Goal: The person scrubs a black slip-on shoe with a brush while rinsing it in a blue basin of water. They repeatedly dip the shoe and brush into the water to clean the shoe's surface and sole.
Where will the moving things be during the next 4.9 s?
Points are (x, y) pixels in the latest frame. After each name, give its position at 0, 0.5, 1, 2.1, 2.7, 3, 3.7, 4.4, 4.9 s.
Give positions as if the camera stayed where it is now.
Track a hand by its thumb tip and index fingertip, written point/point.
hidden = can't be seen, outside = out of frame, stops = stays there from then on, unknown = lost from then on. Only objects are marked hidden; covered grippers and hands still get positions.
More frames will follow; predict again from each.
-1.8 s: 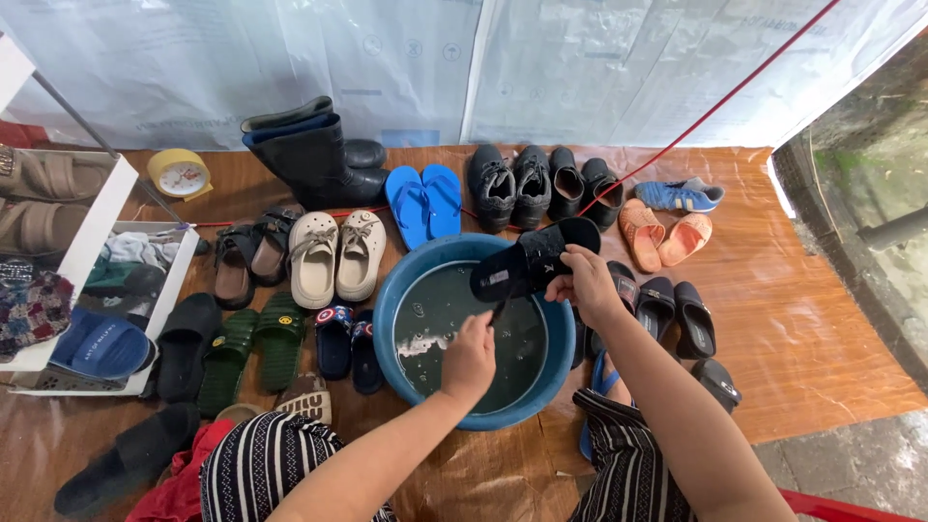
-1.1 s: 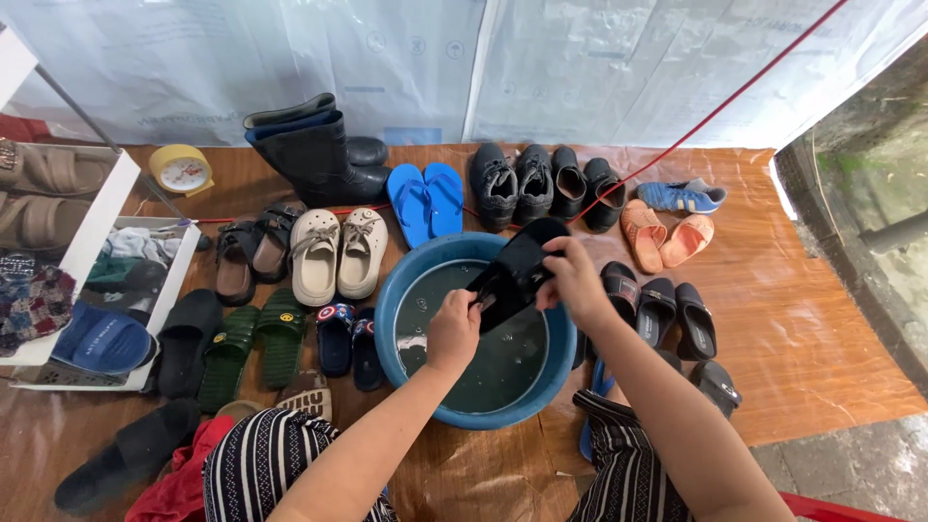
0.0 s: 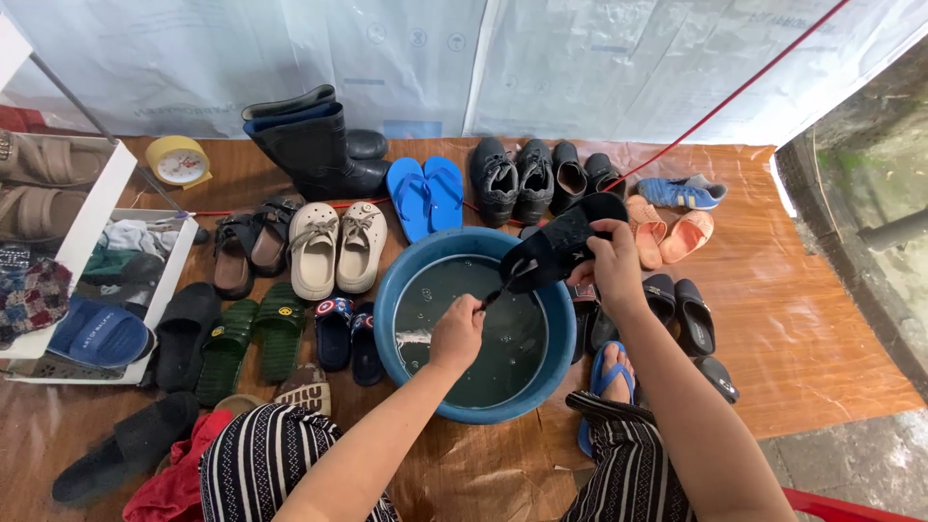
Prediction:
black slide sandal with textured strap: (563, 244) (534, 267) (536, 266) (542, 262) (542, 261) (544, 260) (543, 260) (546, 261) (542, 269)
black toothbrush: (494, 294) (493, 299) (477, 280) (466, 291) (463, 303) (466, 309) (462, 288) (460, 309) (451, 393)
left hand: (481, 313)/(479, 311) (482, 307)/(481, 304) (464, 282)/(467, 279) (452, 290)/(453, 291) (447, 294)/(447, 298) (443, 304)/(445, 304) (444, 286)/(445, 290) (434, 300)/(435, 303) (429, 376)/(431, 388)
right hand: (595, 241)/(593, 227) (567, 254)/(560, 236) (574, 252)/(565, 235) (583, 249)/(575, 236) (581, 251)/(573, 236) (582, 250)/(575, 235) (584, 249)/(577, 234) (585, 250)/(578, 235) (577, 253)/(570, 237)

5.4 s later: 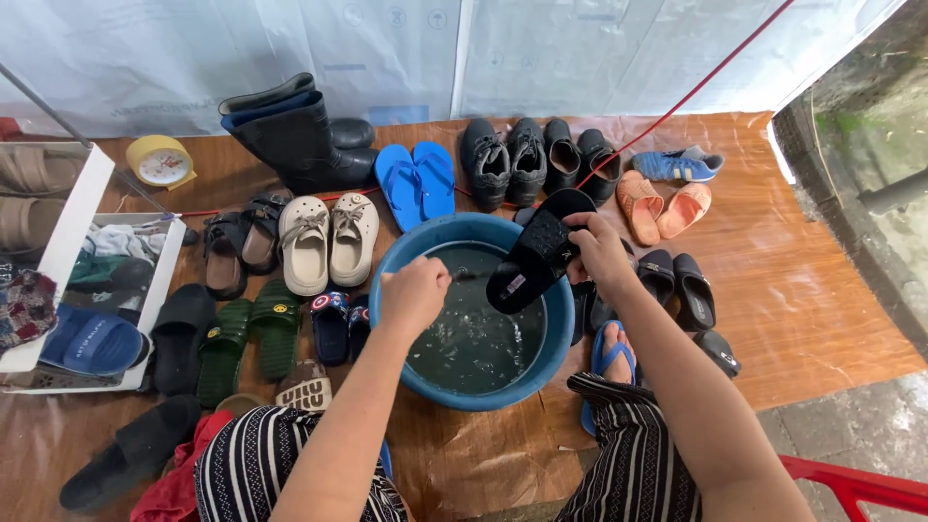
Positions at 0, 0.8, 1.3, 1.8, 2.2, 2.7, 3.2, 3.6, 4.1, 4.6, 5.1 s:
black slide sandal with textured strap: (541, 251) (536, 252) (522, 260) (512, 257) (508, 265) (548, 252) (554, 256) (531, 233) (544, 236) (537, 247) (531, 250)
black toothbrush: (460, 276) (476, 292) (472, 271) (475, 263) (483, 270) (516, 268) (505, 271) (496, 271) (486, 270) (475, 269) (467, 273)
left hand: (436, 275)/(440, 290) (452, 289)/(452, 295) (457, 277)/(454, 282) (464, 275)/(458, 279) (477, 278)/(475, 285) (508, 274)/(504, 282) (500, 284)/(493, 287) (490, 282)/(482, 287) (482, 285)/(475, 283) (469, 284)/(464, 286) (452, 286)/(447, 288)
right hand: (573, 236)/(566, 222) (573, 235)/(564, 220) (558, 241)/(549, 227) (546, 240)/(537, 226) (531, 246)/(525, 233) (568, 241)/(565, 232) (587, 242)/(585, 233) (563, 220)/(565, 213) (572, 230)/(579, 219) (566, 233)/(572, 222) (564, 238)/(570, 227)

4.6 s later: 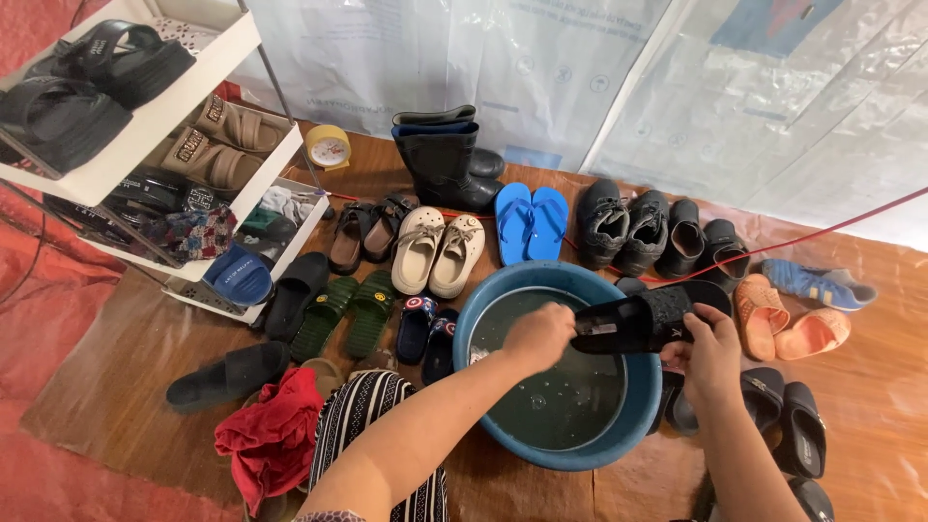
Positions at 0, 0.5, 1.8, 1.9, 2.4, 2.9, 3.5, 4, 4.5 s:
black slide sandal with textured strap: (651, 319) (645, 320) (662, 314) (664, 315) (667, 315) (669, 313) (659, 309) (642, 311) (623, 312)
black toothbrush: (583, 320) (574, 321) (556, 314) (560, 334) (582, 350) (567, 338) (566, 318) (571, 335) (584, 341)
left hand: (573, 332)/(566, 332) (556, 329)/(550, 328) (542, 321)/(536, 323) (548, 333)/(543, 337) (556, 355)/(551, 359) (551, 339)/(549, 342) (548, 335)/(547, 335) (561, 348)/(563, 352) (575, 350)/(578, 360)
right hand: (689, 316)/(697, 307) (686, 319)/(694, 311) (696, 319)/(694, 315) (696, 320)/(693, 316) (700, 318)/(697, 315) (705, 321)/(704, 319) (702, 319)/(700, 319) (686, 321)/(683, 322) (660, 323)/(652, 323)

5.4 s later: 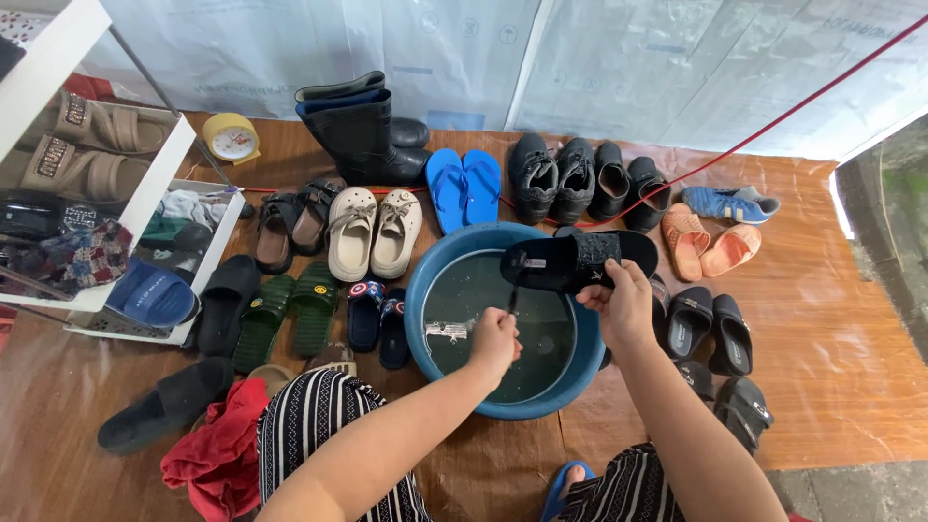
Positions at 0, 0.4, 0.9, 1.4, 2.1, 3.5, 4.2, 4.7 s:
black slide sandal with textured strap: (579, 262) (584, 263) (579, 265) (577, 263) (587, 263) (563, 273) (610, 251) (563, 269)
black toothbrush: (513, 296) (507, 301) (525, 308) (530, 309) (514, 301) (526, 294) (531, 306) (544, 290)
left hand: (507, 316)/(513, 323) (503, 319)/(510, 329) (520, 329)/(524, 334) (523, 328)/(526, 333) (508, 321)/(511, 328) (519, 306)/(515, 315) (515, 329)/(512, 338) (544, 294)/(539, 299)
right hand: (610, 264)/(605, 269) (615, 264)/(606, 268) (610, 267)/(602, 270) (608, 267)/(600, 268) (618, 266)/(611, 269) (601, 267)/(601, 267) (650, 255)/(646, 251) (596, 267)/(587, 262)

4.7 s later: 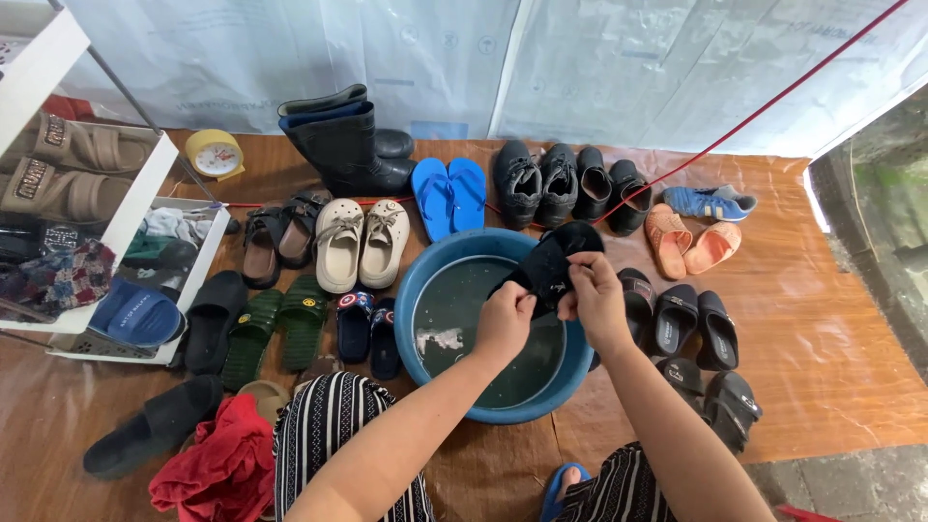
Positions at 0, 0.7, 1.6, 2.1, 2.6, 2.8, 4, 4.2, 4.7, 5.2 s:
black slide sandal with textured strap: (548, 271) (542, 297) (529, 285) (533, 271) (550, 270) (545, 270) (584, 256) (562, 268) (578, 264) (578, 266)
left hand: (531, 297)/(527, 301) (520, 306)/(512, 308) (515, 310)/(510, 313) (513, 306)/(509, 309) (519, 322)/(514, 325) (523, 311)/(518, 315) (512, 305)/(511, 309) (508, 298)/(509, 303) (514, 316)/(512, 320) (514, 311)/(512, 317)
right hand: (580, 268)/(571, 264) (588, 264)/(588, 252) (539, 321)/(551, 269) (545, 302)/(554, 256) (568, 293)/(587, 240) (560, 295)/(580, 246) (608, 287)/(628, 241) (584, 292)/(602, 252) (597, 290)/(621, 252) (591, 291)/(617, 250)

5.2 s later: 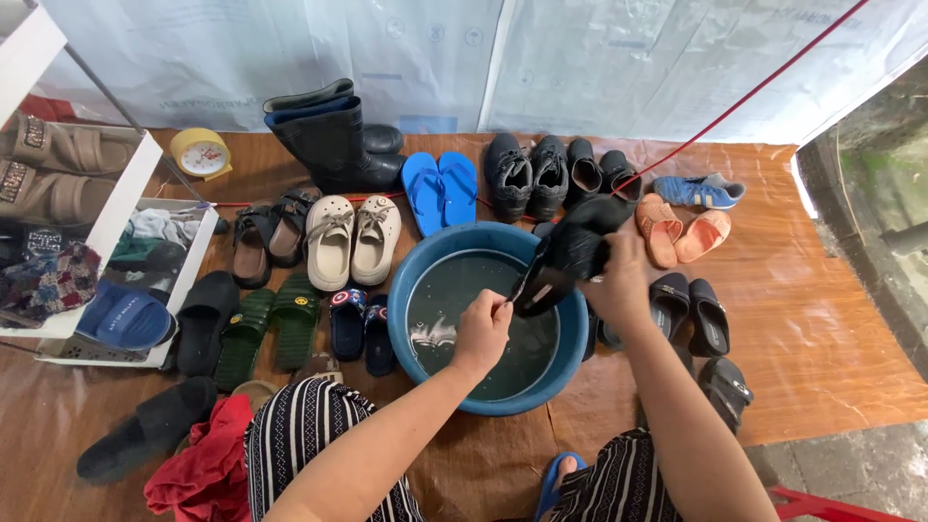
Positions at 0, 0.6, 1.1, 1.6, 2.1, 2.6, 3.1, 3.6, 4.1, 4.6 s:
black slide sandal with textured strap: (570, 257) (551, 268) (569, 249) (579, 249) (578, 251) (572, 264) (508, 289) (480, 274) (497, 267) (486, 276)
black toothbrush: (521, 284) (513, 283) (517, 280) (517, 287) (513, 285) (515, 265) (514, 261) (510, 264) (547, 262) (523, 262)
left hand: (507, 303)/(506, 309) (499, 296)/(501, 305) (499, 297)/(501, 306) (501, 304)/(501, 311) (497, 304)/(497, 310) (496, 292)/(498, 296) (495, 281)/(495, 279) (499, 292)/(491, 292) (510, 295)/(491, 276) (487, 276)/(469, 279)
right hand: (583, 282)/(608, 239) (568, 294)/(589, 249) (587, 274)/(615, 242) (592, 276)/(625, 243) (594, 275)/(625, 245) (591, 285)/(609, 238) (534, 309)/(516, 270) (508, 292)/(520, 290) (520, 273)/(522, 275) (501, 273)/(505, 269)

